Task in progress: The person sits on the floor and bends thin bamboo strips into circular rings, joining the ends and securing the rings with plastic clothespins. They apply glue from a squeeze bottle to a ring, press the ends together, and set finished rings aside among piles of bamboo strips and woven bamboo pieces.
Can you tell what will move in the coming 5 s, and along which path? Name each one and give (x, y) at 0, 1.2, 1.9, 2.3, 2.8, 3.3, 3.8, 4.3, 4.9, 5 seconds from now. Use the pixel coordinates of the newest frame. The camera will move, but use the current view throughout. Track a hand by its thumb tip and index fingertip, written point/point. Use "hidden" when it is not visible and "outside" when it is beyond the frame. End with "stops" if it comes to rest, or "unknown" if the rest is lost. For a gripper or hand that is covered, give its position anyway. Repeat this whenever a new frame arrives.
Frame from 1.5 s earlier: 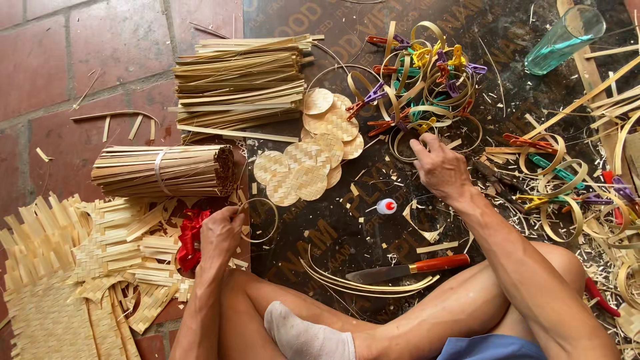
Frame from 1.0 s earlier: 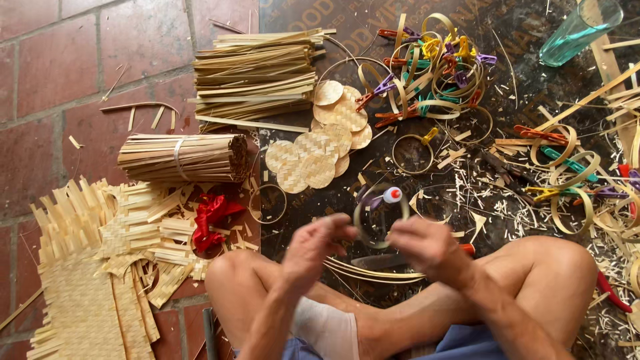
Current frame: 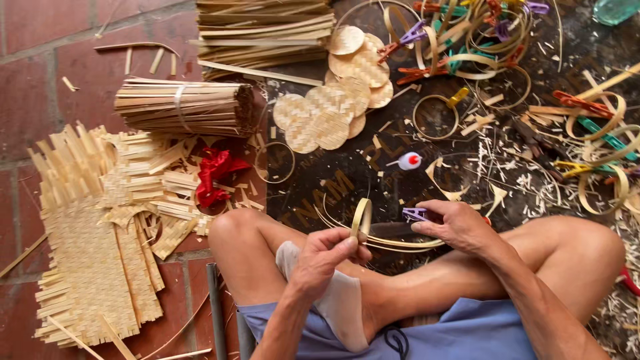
bamboo ring: (361, 220) (357, 220) (314, 247) (298, 253) (304, 258) (329, 265) (325, 276) (332, 265) (303, 239) (303, 235)
bamboo ring: (435, 117) (408, 229) (378, 231) (338, 216) (371, 258) (400, 289) (402, 298) (361, 259) (311, 234) (311, 231)
yellow clothespin: (457, 97) (417, 249) (452, 218) (434, 214) stops
orange clothespin: hidden hidden hidden hidden hidden hidden hidden hidden (413, 68) (425, 75)
left hand: (354, 241)/(363, 240) (397, 244)/(403, 234) (368, 272)/(371, 268) (339, 258)/(348, 254) (343, 293)/(357, 292) (356, 303)/(367, 306) (356, 306)/(367, 311) (356, 290)/(370, 296) (330, 240)/(343, 239) (334, 235)/(345, 233)
right hand: (417, 231)/(415, 214) (428, 252)/(425, 245) (469, 223)/(461, 209) (449, 182)/(452, 171) (458, 191)/(457, 182) (455, 284)/(437, 253) (451, 295)/(441, 270) (425, 214)/(414, 212) (458, 60)/(455, 55) (472, 74)/(467, 69)

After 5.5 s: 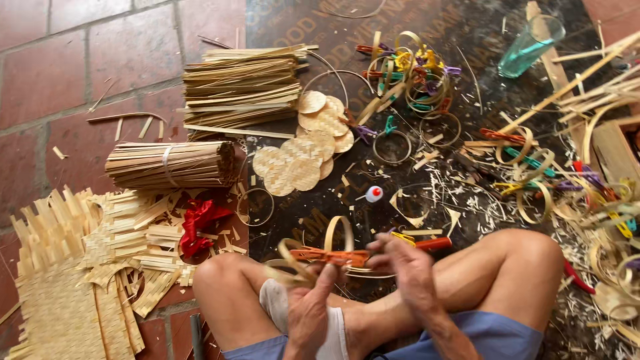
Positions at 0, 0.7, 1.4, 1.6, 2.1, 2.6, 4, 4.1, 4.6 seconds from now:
bamboo ring: (285, 272) (324, 291) (255, 204) stops
bamboo ring: (297, 261) (332, 292) (255, 204) stops
bamboo ring: (339, 245) (338, 294) (255, 204) stops
orange clothespin: (348, 258) (363, 280) (393, 229) (393, 214) (399, 210) stops
orange clothespin: (310, 255) (361, 311) (388, 260) (394, 247) (410, 217) stops
bendable bamboo strip: (341, 265) (341, 265) (341, 265) (341, 265) (341, 265) (318, 254) (304, 300) (305, 302) (241, 334)
left hand: (335, 267)/(345, 263) (357, 335)/(358, 327) (272, 221)/(265, 220) (274, 220)/(269, 216) (276, 238)/(272, 229) (272, 251)/(274, 245) (234, 333)/(227, 322) (237, 335)/(229, 325) (273, 326)/(280, 313)
right hand: (396, 245)/(378, 236) (359, 298)/(360, 277) (403, 236)/(400, 222) (406, 219)/(400, 207) (390, 261)/(396, 261) (372, 261)/(372, 261) (391, 289)/(386, 275) (389, 288)/(387, 274) (339, 316)/(336, 292)

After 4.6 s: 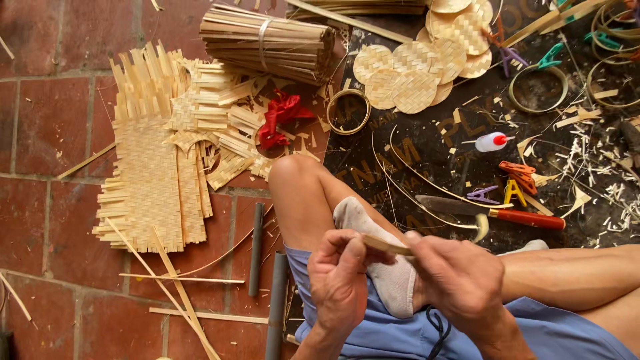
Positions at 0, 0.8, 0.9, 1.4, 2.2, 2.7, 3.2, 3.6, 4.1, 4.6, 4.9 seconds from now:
bendable bamboo strip: (405, 250) (455, 262) (438, 260) (413, 262) (410, 265) (409, 264) (413, 267) (416, 263) (414, 269) (429, 266) (437, 251)
left hand: (348, 241)/(356, 232) (326, 249)/(336, 239) (316, 250)/(326, 244) (312, 263)/(319, 258) (396, 291)/(398, 286) (391, 293)/(395, 287) (396, 295)/(395, 290) (398, 295)/(395, 291) (398, 299)/(396, 293) (424, 321)/(421, 309) (439, 325)/(429, 304)
right hand: (421, 257)/(430, 233) (529, 256)/(501, 252) (505, 244)/(485, 239) (466, 255)/(455, 263) (415, 301)/(417, 298) (422, 298)/(417, 294) (415, 302)/(413, 301) (418, 298)/(412, 291) (415, 302)/(411, 298) (439, 322)/(447, 314) (472, 315)/(490, 311)

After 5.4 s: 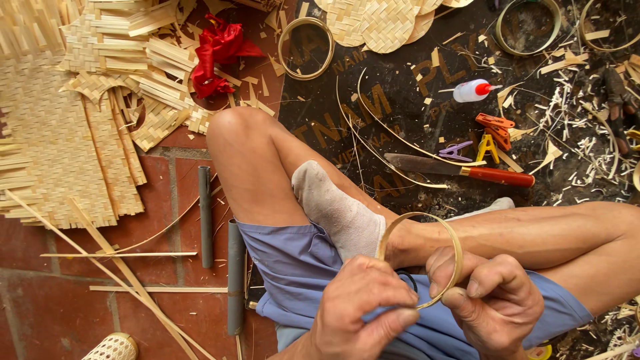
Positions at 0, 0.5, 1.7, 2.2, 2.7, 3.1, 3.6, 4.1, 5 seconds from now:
bendable bamboo strip: (420, 260) (393, 232) (357, 230) (357, 225) (351, 223) (358, 226) (358, 223) (363, 225) (349, 219)
white glue bottle with red cap: (472, 91) (472, 91) (470, 91) (433, 234) (390, 264) (406, 259) (436, 261) (432, 260) (482, 79)
left hand: (416, 315)/(408, 293) (387, 270)/(381, 258) (365, 259)/(365, 242) (364, 254)/(364, 235) (356, 249)/(359, 229) (361, 254)/(365, 228) (366, 256)/(368, 233) (374, 261)/(376, 241) (352, 253)/(356, 236)
right hand: (451, 296)/(474, 293) (409, 253)/(424, 252) (459, 105)/(484, 76) (441, 255)/(440, 213) (407, 278)/(403, 236) (432, 269)/(417, 232) (431, 270)/(443, 234) (437, 274)/(440, 240) (467, 95)/(485, 70)

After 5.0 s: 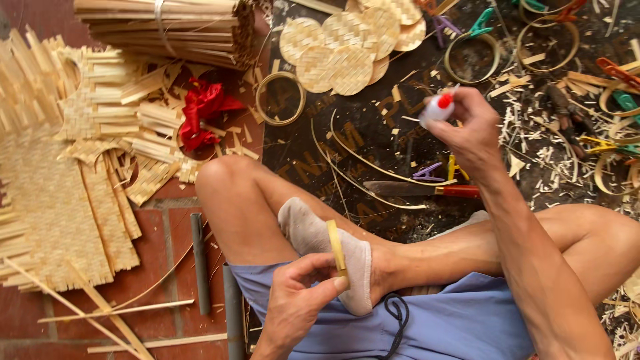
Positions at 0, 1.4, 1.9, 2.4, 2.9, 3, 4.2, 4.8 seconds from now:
yellow clothespin: (457, 168) (365, 279) (362, 280) (368, 285) (366, 286) (367, 286) (330, 297) (335, 198)
orange clothespin: (460, 155) (460, 155) (460, 155) (461, 151) (322, 243) (322, 243) (271, 253) (283, 209)
bendable bamboo strip: (337, 249) (349, 249) (348, 246) (359, 247) (341, 244) (340, 244) (339, 244) (304, 178)
thin bamboo sliver: hidden hidden hidden hidden hidden hidden (405, 215) (427, 193)
left hand: (343, 282)/(346, 265) (346, 281)/(354, 266) (340, 277)/(349, 262) (346, 277)/(358, 232) (350, 272)/(348, 192) (350, 273)/(348, 192) (295, 285)/(321, 194) (312, 217)/(284, 168)
right hand: (430, 122)/(442, 100) (385, 285)/(366, 263) (488, 152)/(495, 156) (459, 167)/(467, 142) (347, 257)/(327, 228) (346, 258)/(328, 229) (440, 202)/(444, 200) (372, 299)/(354, 266)

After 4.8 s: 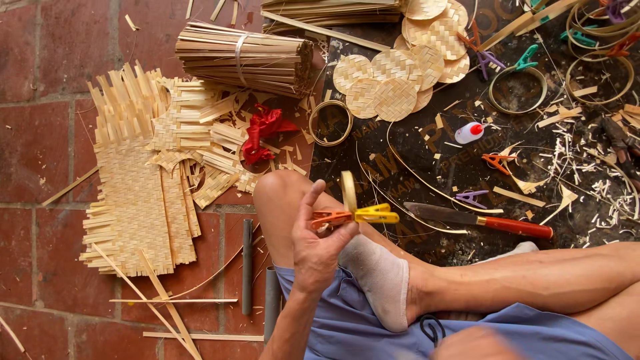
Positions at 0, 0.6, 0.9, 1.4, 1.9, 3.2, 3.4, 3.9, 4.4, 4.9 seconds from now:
yellow clothespin: (376, 214) (396, 280) (414, 244) (426, 236) (477, 282) (598, 154) (618, 135) outside stops
orange clothespin: (331, 218) (368, 239) (396, 216) (415, 204) (467, 234) outside outside hidden hidden hidden
bendable bamboo strip: (348, 194) (398, 277) (426, 252) (428, 248) (453, 278) outside outside (639, 154) stops
bamboo ring: (518, 89) (518, 89) (518, 89) (518, 89) (518, 89) (518, 89) (518, 89) (518, 89) (515, 90) (517, 152)
teal clothespin: (526, 58) (526, 58) (526, 58) (526, 58) (526, 58) (526, 58) (526, 58) (526, 58) (526, 58) (538, 126)
thin bamboo sliver: (467, 219) (501, 191) stops
left hand: (354, 229)/(331, 184) (373, 265)/(389, 212) (382, 243)/(397, 208) (386, 241)/(393, 229) (417, 263)/(425, 263) (414, 244)/(418, 227) (416, 243)/(420, 228) (410, 242)/(417, 230) (404, 235)/(412, 225) (395, 215)/(411, 214)
right hand: (407, 312)/(391, 279) (441, 254)/(423, 280) (479, 247)/(448, 252) (477, 259)/(448, 255) (477, 279)/(496, 247) (631, 159)/(636, 157) outside (533, 105)/(534, 108) (491, 115)/(500, 110) (507, 189)/(505, 184)

